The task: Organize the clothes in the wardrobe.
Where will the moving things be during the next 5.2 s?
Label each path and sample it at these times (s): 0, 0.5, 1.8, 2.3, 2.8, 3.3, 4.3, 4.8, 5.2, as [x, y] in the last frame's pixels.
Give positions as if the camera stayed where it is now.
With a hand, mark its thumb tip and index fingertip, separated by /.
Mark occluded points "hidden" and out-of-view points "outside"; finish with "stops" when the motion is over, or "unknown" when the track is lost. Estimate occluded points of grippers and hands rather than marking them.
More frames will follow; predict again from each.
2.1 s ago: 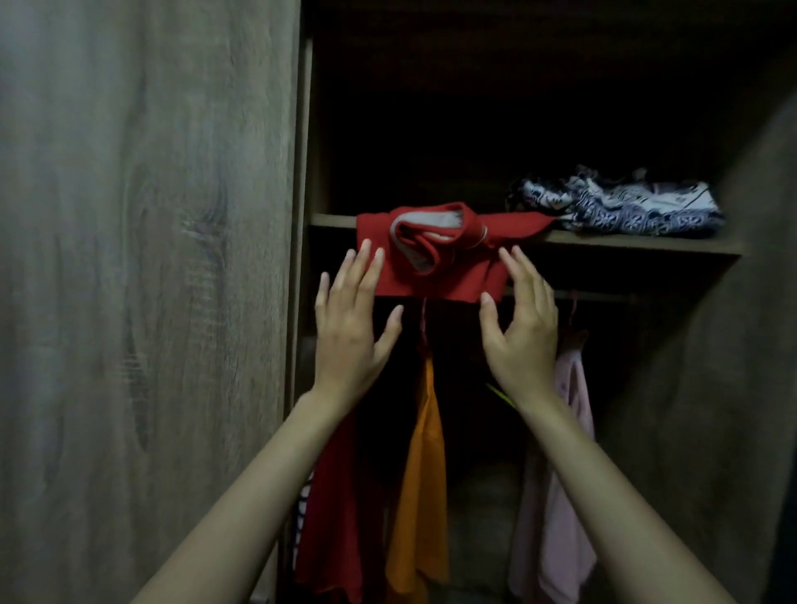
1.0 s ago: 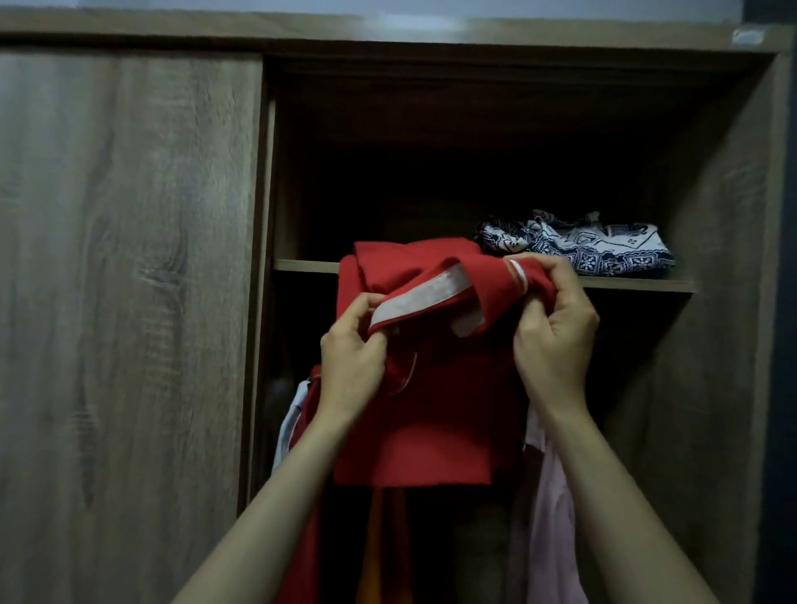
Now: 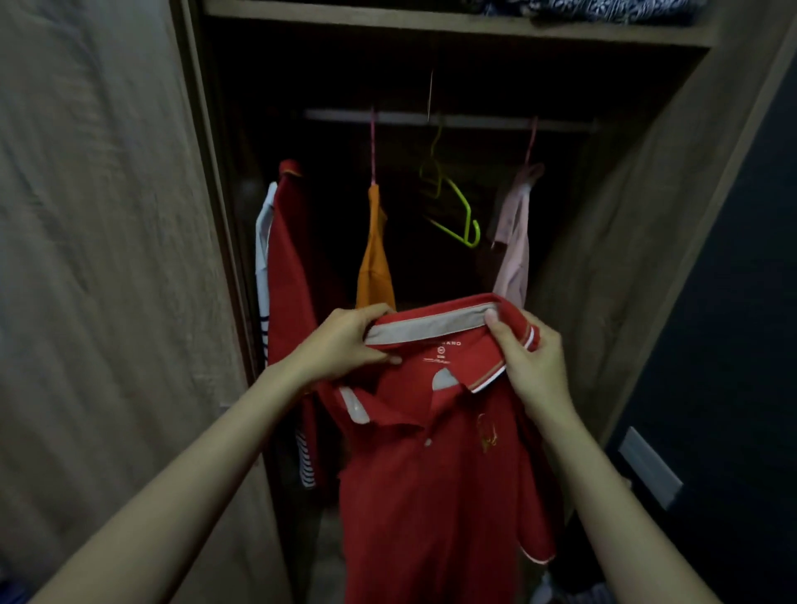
red polo shirt with white trim: [436, 467] [436, 448] [358, 391] [358, 395] [339, 428] [361, 442] [352, 408] [334, 410] [358, 387]
lime green plastic hanger: [451, 202] [451, 202] [439, 191] [452, 274] [492, 352] [454, 363] [457, 276] [400, 257] [348, 255]
left hand: [402, 362]/[399, 332] [352, 349]/[389, 320] [339, 305]/[346, 247] [340, 311]/[348, 256] [324, 316]/[343, 268] [381, 343]/[414, 285] [398, 234]/[382, 242] [331, 212]/[326, 224] [283, 221]/[274, 228]
right hand: [487, 314]/[480, 318] [505, 296]/[497, 311] [454, 195]/[452, 193] [456, 292]/[462, 286] [524, 357]/[522, 382] [466, 369]/[475, 397] [464, 390]/[446, 367] [472, 385]/[462, 370] [508, 325]/[522, 338]

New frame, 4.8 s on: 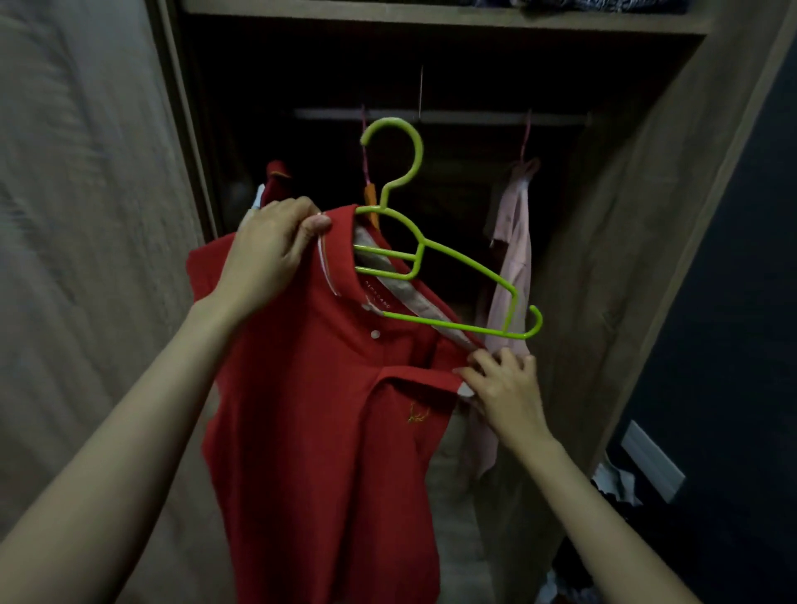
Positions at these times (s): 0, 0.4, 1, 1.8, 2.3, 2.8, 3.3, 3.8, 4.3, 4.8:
red polo shirt with white trim: [330, 417] [354, 393] [378, 409] [441, 422] [506, 435] [519, 351] [428, 300] [410, 293] [417, 305] [417, 310]
lime green plastic hanger: [392, 259] [338, 261] [400, 270] [439, 269] [522, 272] [516, 198] [444, 162] [396, 153] [406, 165] [409, 165]
left hand: [321, 214]/[317, 226] [272, 225]/[263, 231] [331, 235]/[331, 248] [360, 245]/[355, 251] [285, 229]/[270, 192] [285, 239]/[285, 188] [242, 202]/[226, 161] [222, 195]/[214, 159] [228, 197]/[214, 157] [218, 204]/[210, 163]
right hand: [471, 386]/[460, 371] [506, 326]/[520, 338] [491, 281]/[492, 278] [533, 274]/[523, 275] [663, 303]/[646, 322] [616, 234]/[605, 259] [463, 209]/[456, 222] [416, 185]/[418, 195] [427, 200]/[431, 206] [422, 229]/[434, 197]

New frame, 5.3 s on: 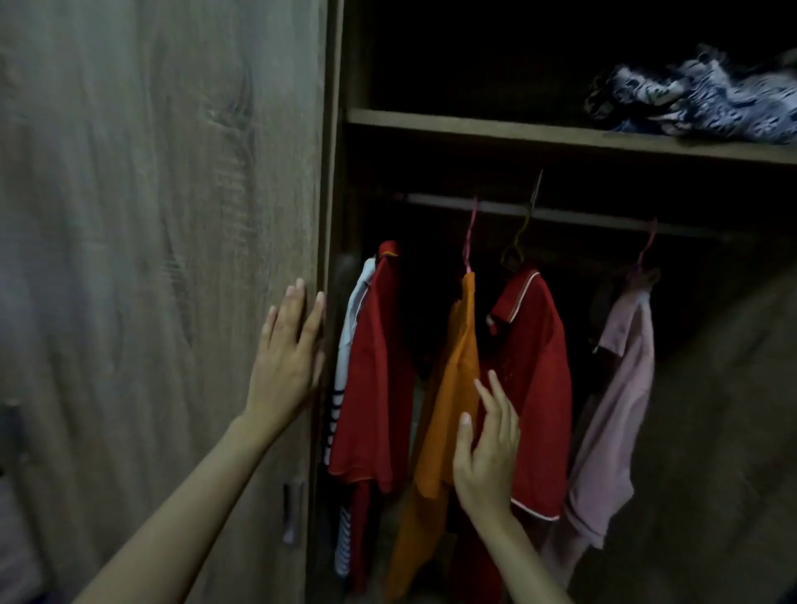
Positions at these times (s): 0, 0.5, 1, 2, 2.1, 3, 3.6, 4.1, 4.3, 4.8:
wooden sliding wardrobe door: [156, 311] [156, 311] [154, 347] [295, 378] [316, 381] [471, 414] [508, 424] [518, 423] stops
left hand: [314, 337]/[313, 290] [278, 388]/[272, 346] [267, 397]/[259, 358] [385, 442]/[389, 403] [400, 448]/[407, 409] [550, 490]/[567, 452] [596, 502]/[614, 462] [614, 506]/[635, 469] stops
right hand: [467, 415]/[477, 380] [322, 481]/[337, 450] [292, 497]/[316, 470] [455, 550]/[473, 541] [478, 557]/[493, 549] [647, 603]/outside outside outside outside outside

